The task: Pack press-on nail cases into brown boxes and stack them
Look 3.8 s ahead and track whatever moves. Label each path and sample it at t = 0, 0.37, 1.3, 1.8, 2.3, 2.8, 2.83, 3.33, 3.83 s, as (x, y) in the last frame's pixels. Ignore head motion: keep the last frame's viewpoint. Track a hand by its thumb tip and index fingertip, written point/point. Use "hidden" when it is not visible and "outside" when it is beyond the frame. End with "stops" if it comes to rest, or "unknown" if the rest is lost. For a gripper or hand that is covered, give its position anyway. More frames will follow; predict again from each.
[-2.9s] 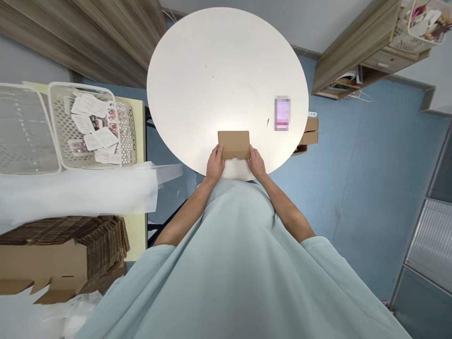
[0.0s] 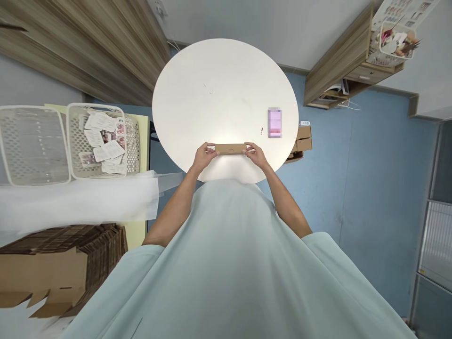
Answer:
small brown cardboard box: (230, 149) (230, 148) (232, 164) (233, 168) (253, 189) (288, 190) (293, 189) (324, 175) (319, 153)
left hand: (219, 152)/(215, 146) (218, 151)/(216, 146) (221, 172)/(218, 166) (222, 175)/(219, 171) (241, 195)/(238, 190) (279, 196)/(272, 192) (283, 195)/(275, 191) (316, 181)/(309, 178) (309, 161)/(308, 157)
right hand: (241, 149)/(243, 144) (242, 145)/(243, 145) (245, 167)/(245, 166) (244, 175)/(245, 174) (265, 200)/(268, 197) (303, 202)/(302, 200) (306, 200)/(305, 199) (338, 182)/(335, 184) (333, 157)/(331, 161)

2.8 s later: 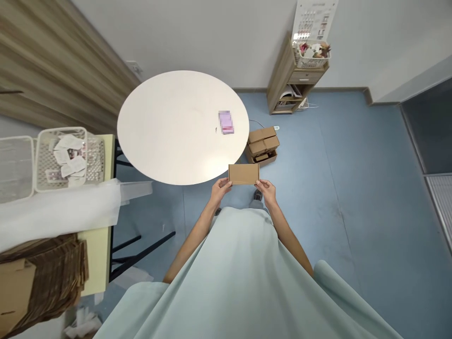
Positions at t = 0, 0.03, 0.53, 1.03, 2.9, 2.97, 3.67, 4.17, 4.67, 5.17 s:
small brown cardboard box: (244, 174) (248, 172) (282, 156) (276, 139) (270, 129) stops
left hand: (233, 180)/(229, 179) (236, 178)/(233, 178) (272, 162)/(268, 162) (267, 149)/(267, 147) unknown
right hand: (256, 180)/(259, 181) (259, 179)/(262, 180) (293, 159)/(293, 163) (286, 140)/(288, 145) (277, 129)/(277, 131) (279, 127)/(278, 129) (288, 104)/(284, 109) (240, 129)/(238, 131) (168, 155)/(170, 157) (87, 160)/(98, 162)

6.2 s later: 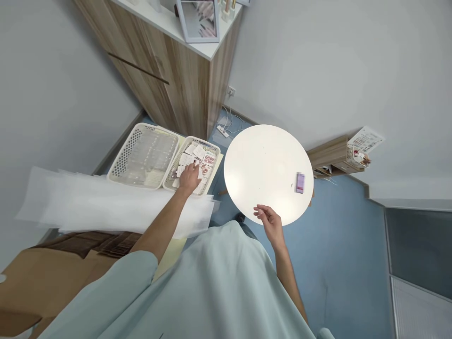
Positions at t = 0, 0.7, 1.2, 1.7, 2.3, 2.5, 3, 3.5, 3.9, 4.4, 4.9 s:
press-on nail card: hidden (258, 190) (287, 198) (291, 201) (281, 195) (279, 196) (280, 202) (279, 196) (281, 194) (287, 199) (284, 196)
left hand: (204, 180)/(200, 168) (256, 186)/(259, 183) (287, 194)/(277, 197) (297, 198)/(292, 189) (285, 195)/(275, 185) (278, 192)/(270, 190) (283, 197)/(279, 187) (288, 195)/(275, 184) (282, 191)/(272, 185) (290, 195)/(282, 185) (293, 198)/(281, 184)
right hand: (259, 209)/(256, 207) (273, 198)/(266, 199) (296, 202)/(289, 205) (299, 204)/(288, 207) (285, 202)/(281, 206) (285, 199)/(282, 205) (290, 204)/(281, 210) (282, 202)/(279, 203) (287, 198)/(283, 203) (295, 202)/(286, 207) (288, 202)/(284, 200)

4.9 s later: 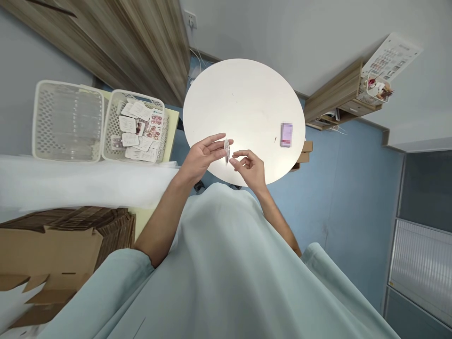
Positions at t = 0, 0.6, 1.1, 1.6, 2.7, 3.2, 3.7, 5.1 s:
press-on nail card: (227, 151) (228, 151) (230, 150) (233, 156) (230, 158) (234, 155) (227, 151) (211, 155)
left hand: (230, 151)/(228, 135) (223, 146)/(218, 142) (223, 146)/(219, 145) (230, 160)/(222, 157) (235, 164)/(229, 147) (244, 166)/(233, 141) (240, 158)/(234, 138) (178, 158)/(177, 147)
right hand: (227, 157)/(233, 156) (237, 154)/(238, 162) (239, 154)/(236, 156) (245, 153)/(240, 148) (238, 162)/(237, 162) (245, 160)/(241, 159) (239, 162)/(240, 155) (208, 155)/(209, 155)

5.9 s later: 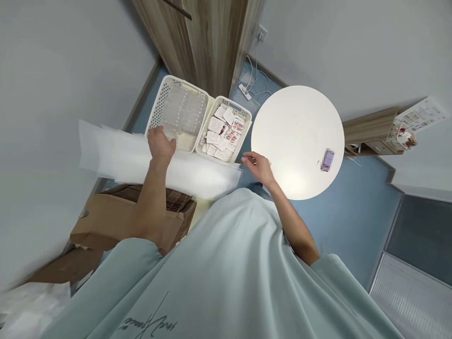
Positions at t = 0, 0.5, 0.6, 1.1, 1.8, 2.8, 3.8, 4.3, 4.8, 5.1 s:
clear hinged plastic case: hidden hidden hidden (177, 129) (308, 168) (325, 189) (311, 175) (276, 171) (254, 170) (265, 169)
left hand: (181, 136)/(166, 127) (183, 130)/(164, 122) (183, 129)/(163, 123) (195, 129)/(162, 109) (309, 180)/(307, 154) (332, 199)/(325, 179) (310, 185)/(302, 164) (277, 175)/(270, 164) (255, 175)/(245, 164) (265, 174)/(258, 162)
right hand: (243, 159)/(241, 156) (244, 162)/(242, 160) (244, 163)/(243, 160) (254, 164)/(251, 162) (306, 176)/(306, 162) (325, 202)/(318, 179) (318, 173)/(306, 175) (285, 165)/(281, 165) (266, 167)/(270, 162) (279, 165)/(279, 162)

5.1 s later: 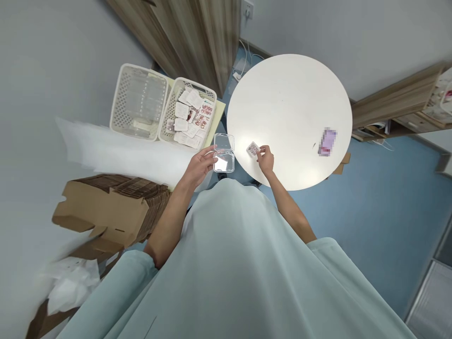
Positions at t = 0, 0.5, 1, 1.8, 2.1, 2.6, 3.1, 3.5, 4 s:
press-on nail card: (254, 150) (288, 157) (290, 165) (279, 168) (273, 169) (283, 163) (282, 162) (272, 163) (253, 153)
clear hinged plastic case: (224, 153) (278, 154) (293, 157) (282, 158) (281, 159) (283, 162) (282, 161) (273, 160) (253, 153)
left hand: (221, 158)/(218, 147) (274, 156)/(273, 147) (289, 158)/(287, 150) (277, 160)/(276, 152) (272, 158)/(272, 150) (277, 157)/(277, 147) (278, 163)/(274, 142) (268, 167)/(261, 146) (249, 157)/(246, 149)
right hand: (258, 151)/(259, 149) (297, 158)/(297, 155) (298, 166)/(297, 161) (302, 136)/(293, 142) (307, 141)/(297, 144) (288, 176)/(295, 167) (287, 173)/(288, 168) (278, 171)/(280, 167) (254, 160)/(259, 159)

